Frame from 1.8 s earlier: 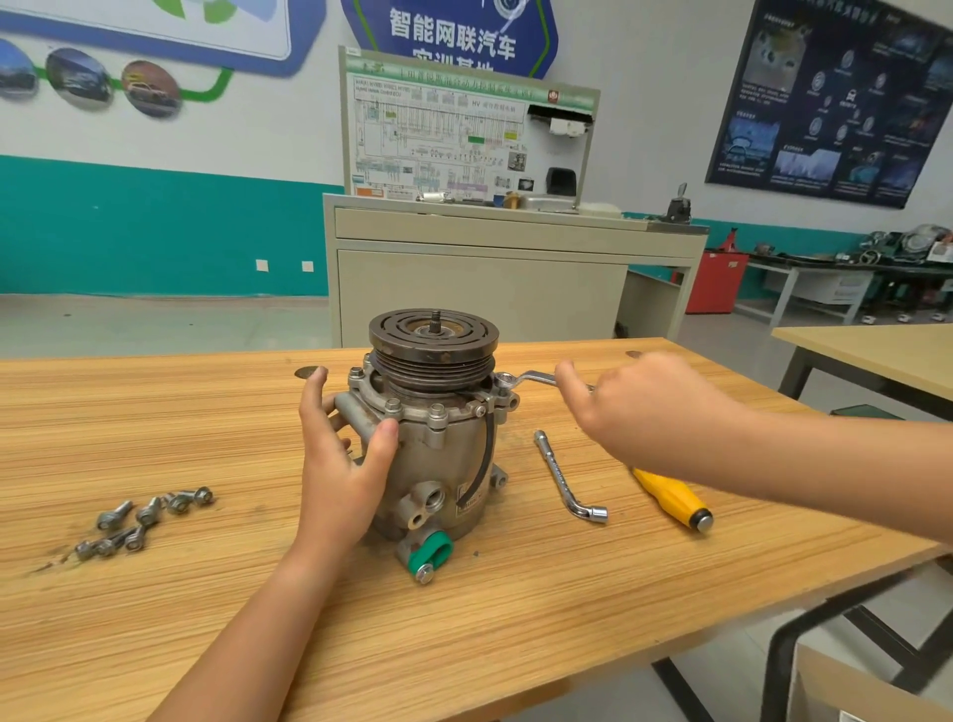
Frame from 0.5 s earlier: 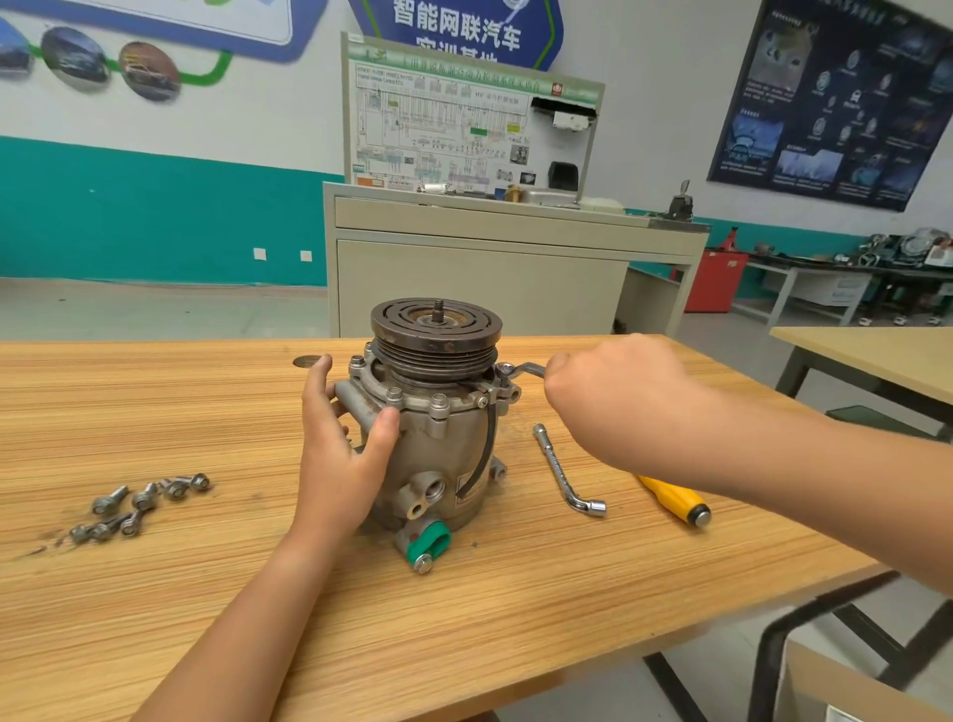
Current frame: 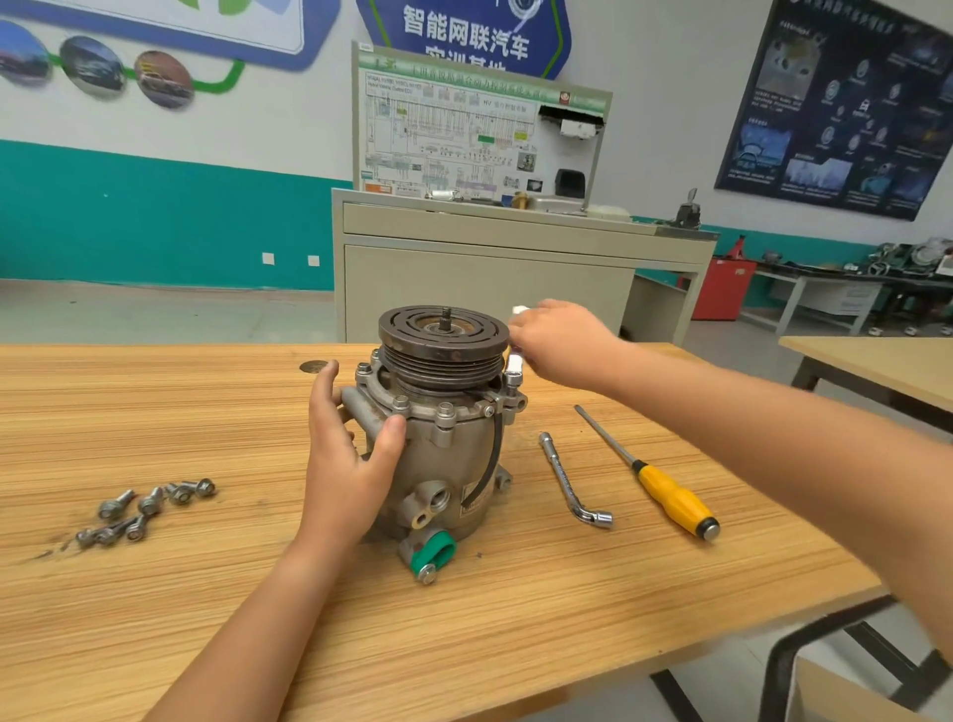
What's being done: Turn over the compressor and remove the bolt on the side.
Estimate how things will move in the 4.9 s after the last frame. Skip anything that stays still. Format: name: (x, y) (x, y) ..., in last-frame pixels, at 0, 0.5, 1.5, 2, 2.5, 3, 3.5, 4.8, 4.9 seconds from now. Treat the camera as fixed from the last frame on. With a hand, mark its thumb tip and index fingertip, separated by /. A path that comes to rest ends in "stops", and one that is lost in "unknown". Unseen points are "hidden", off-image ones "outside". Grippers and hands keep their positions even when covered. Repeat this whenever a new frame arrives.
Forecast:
offset ring wrench: (517, 339) (608, 334) (515, 336) (602, 388) (577, 373) (547, 313) (585, 384) (587, 306) (603, 338)
right hand: (524, 335)/(505, 335) (610, 339)/(594, 324) (522, 335)/(497, 329) (609, 395)/(606, 406) (582, 379)/(594, 383) (540, 310)/(528, 298) (587, 388)/(578, 402) (575, 312)/(578, 301) (594, 335)/(591, 328)

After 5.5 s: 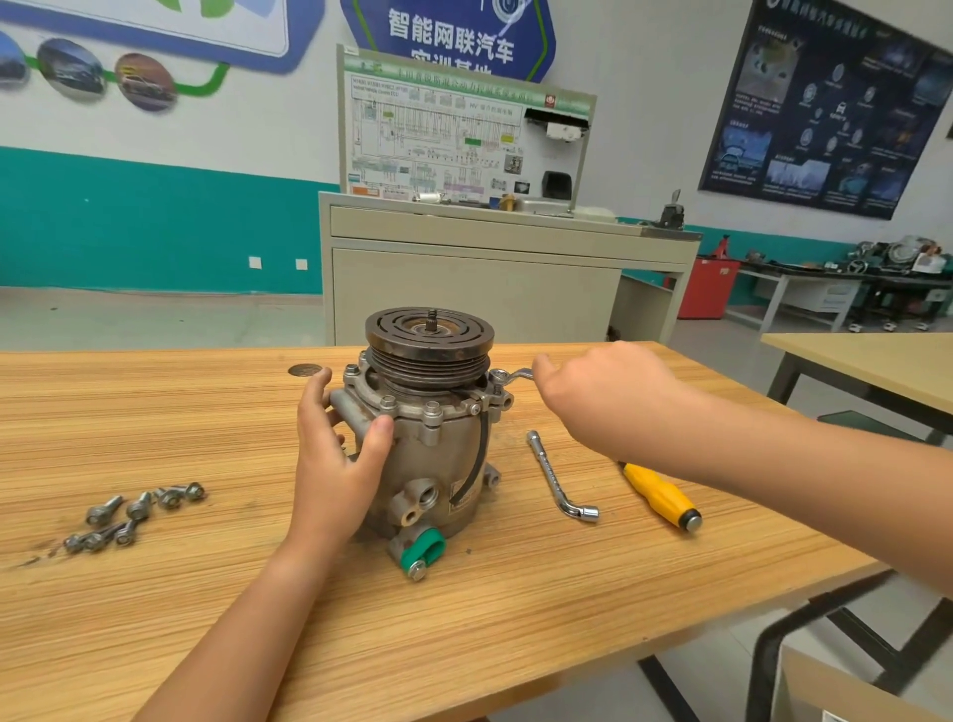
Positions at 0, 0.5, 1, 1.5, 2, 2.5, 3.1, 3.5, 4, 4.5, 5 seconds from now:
offset ring wrench: (573, 383) (506, 340) (588, 372) (561, 375) (508, 339) (553, 426) (546, 440) (546, 438) (552, 436) (537, 440) (553, 435)
short steel bolt: (499, 380) (498, 381) (498, 382) (498, 381) (497, 379) (498, 381) (512, 328) (127, 467) (132, 489) (138, 510) (143, 529)
left hand: (385, 415)/(332, 360) (384, 416)/(333, 361) (384, 415)/(332, 359) (382, 414)/(332, 361) (383, 417)/(337, 357) (471, 372)/(467, 300) (525, 300)/(532, 301) (121, 487)/(137, 466) (156, 548)/(160, 542) (257, 479)/(235, 430) (393, 454)/(352, 372)
right hand: (582, 373)/(553, 359) (512, 335)/(488, 330) (585, 371)/(579, 378) (574, 374)/(543, 363) (528, 339)/(503, 331) (534, 404)/(514, 409) (523, 443)/(509, 466) (523, 444)/(507, 465) (525, 443)/(512, 465) (514, 450)/(502, 457) (501, 460)/(516, 444)

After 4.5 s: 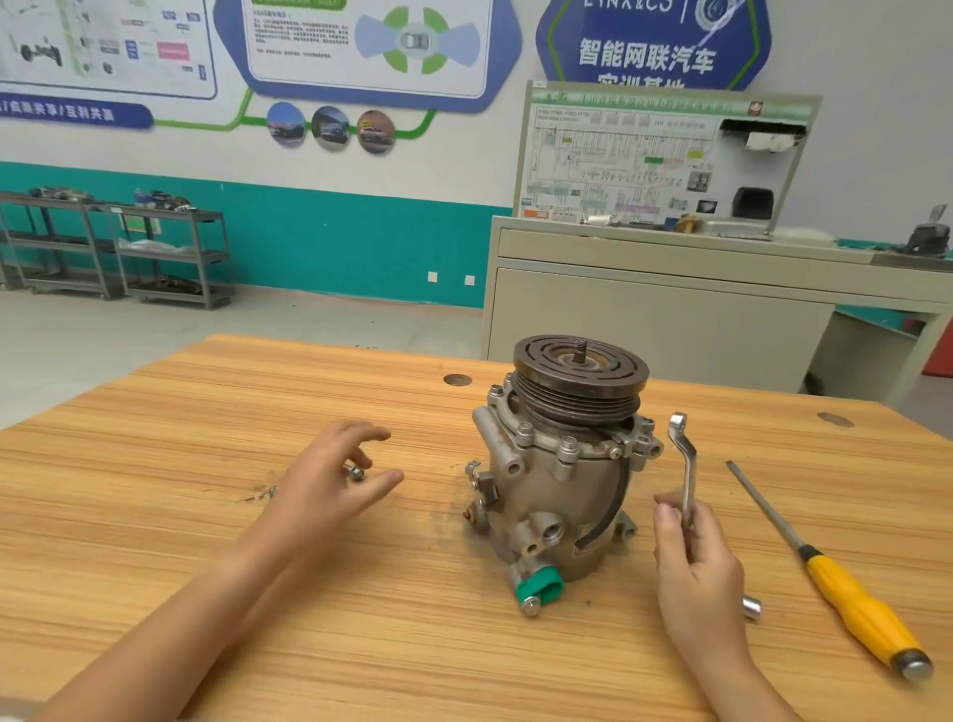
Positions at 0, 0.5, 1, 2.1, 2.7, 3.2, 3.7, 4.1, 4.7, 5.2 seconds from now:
metal compressor with pulley: (566, 462) (567, 463) (568, 479) (577, 466) (575, 463) (552, 484) (536, 441) stops
offset ring wrench: (688, 502) (711, 500) (713, 519) (687, 471) (689, 465) (663, 489) (632, 445) (689, 457) (721, 435) (728, 430)
left hand: (406, 475)/(396, 428) (525, 482)/(499, 393) (593, 529)/(487, 413) (551, 484)/(521, 375) (502, 350)/(554, 374) (450, 376)/(485, 366) (457, 352)/(481, 343) (463, 361)/(486, 346) (464, 365)/(477, 346) (465, 370)/(462, 343)
right hand: (658, 506)/(643, 510) (641, 513)/(662, 500) (626, 535)/(655, 504) (612, 498)/(642, 440) (609, 499)/(622, 449) (585, 516)/(602, 471) (570, 462)/(576, 441) (666, 454)/(648, 396) (708, 424)/(666, 371) (660, 429)/(671, 398)

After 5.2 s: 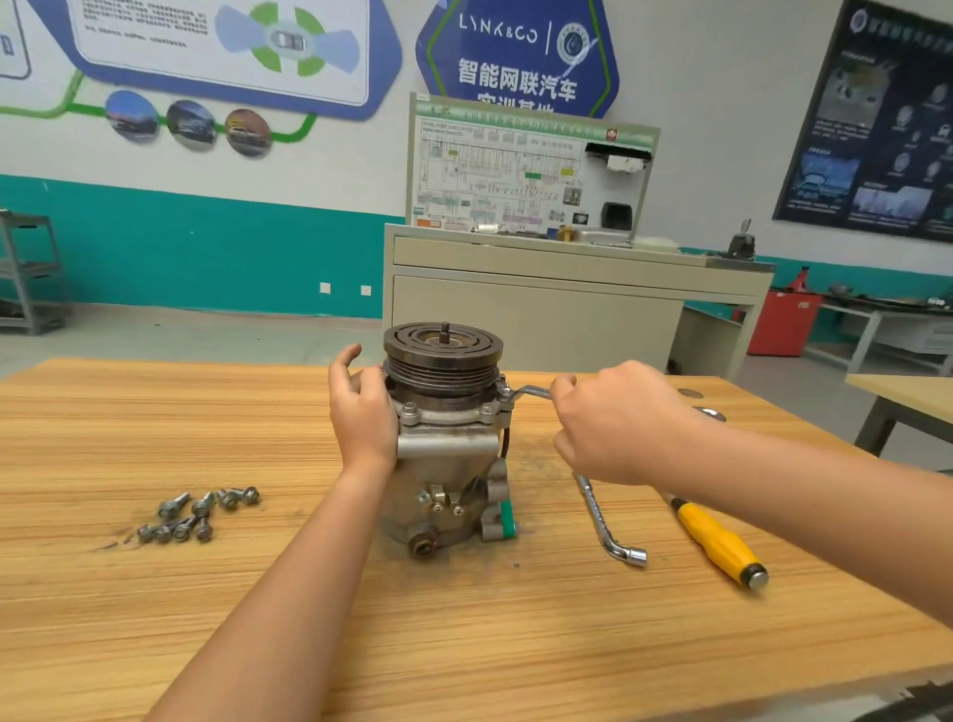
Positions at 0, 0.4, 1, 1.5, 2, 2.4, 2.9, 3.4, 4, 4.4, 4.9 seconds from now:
offset ring wrench: (608, 403) (541, 362) (589, 391) (604, 412) (517, 360) (584, 348) (606, 408) (524, 364) (576, 427) (589, 421) (585, 415)
left hand: (365, 373)/(360, 346) (357, 387)/(341, 358) (401, 406)/(355, 356) (429, 423)/(362, 356) (429, 421)/(366, 358) (430, 421)/(369, 356) (426, 419)/(366, 362) (426, 420)/(368, 361) (427, 419)/(372, 364) (426, 418)/(374, 364) (425, 419)/(381, 367)
right hand: (553, 409)/(560, 381) (559, 356)/(534, 352) (574, 392)/(552, 363) (594, 410)/(530, 360) (519, 352)/(502, 350) (569, 354)/(557, 327) (586, 404)/(559, 380) (537, 355)/(519, 356) (574, 423)/(526, 379) (574, 427)/(527, 375) (572, 405)/(515, 361)

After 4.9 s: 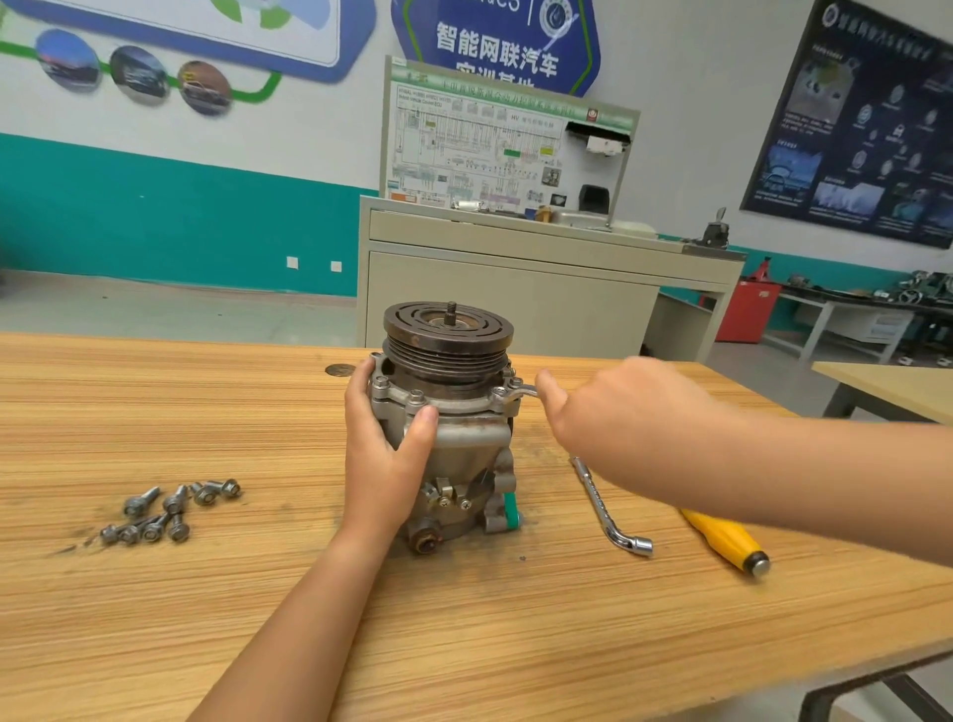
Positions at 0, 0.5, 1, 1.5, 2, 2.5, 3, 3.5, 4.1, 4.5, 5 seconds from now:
offset ring wrench: (605, 403) (526, 357) (614, 408) (620, 411) (607, 406) (529, 358) (597, 374) (616, 404) (622, 397) (590, 372) (529, 336)
right hand: (592, 393)/(528, 345) (538, 352)/(515, 343) (605, 405)/(565, 383) (592, 408)/(546, 363) (594, 408)/(556, 367) (560, 362)/(529, 354) (589, 383)/(557, 328) (614, 403)/(555, 343) (599, 391)/(556, 333) (599, 372)/(568, 353) (532, 328)/(509, 309)

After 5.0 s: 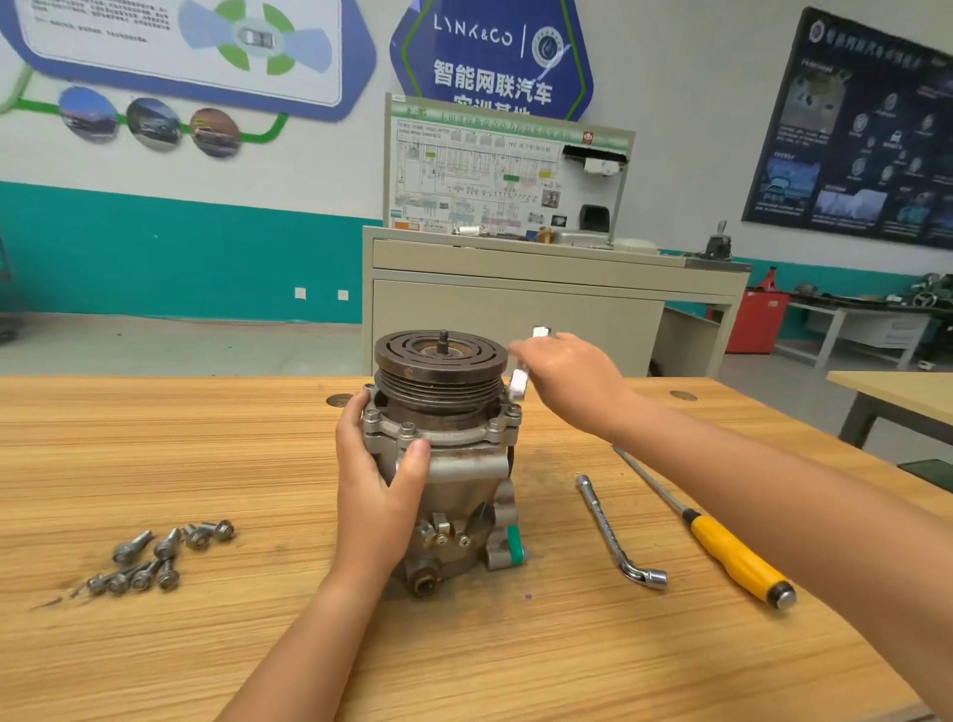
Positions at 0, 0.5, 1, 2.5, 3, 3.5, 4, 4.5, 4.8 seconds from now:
offset ring wrench: (527, 360) (611, 436) (624, 416) (598, 438) (624, 415) (623, 419) (558, 374) (594, 299) (612, 427)
left hand: (424, 441)/(377, 380) (422, 442)/(378, 382) (421, 444)/(375, 380) (419, 460)/(370, 394) stops
right hand: (529, 353)/(506, 334) (605, 432)/(564, 384) (584, 417)/(575, 409) (580, 421)/(547, 384) (595, 401)/(543, 370) (589, 415)/(562, 395) (567, 366)/(553, 369) (574, 311)/(576, 319) (612, 423)/(592, 420)

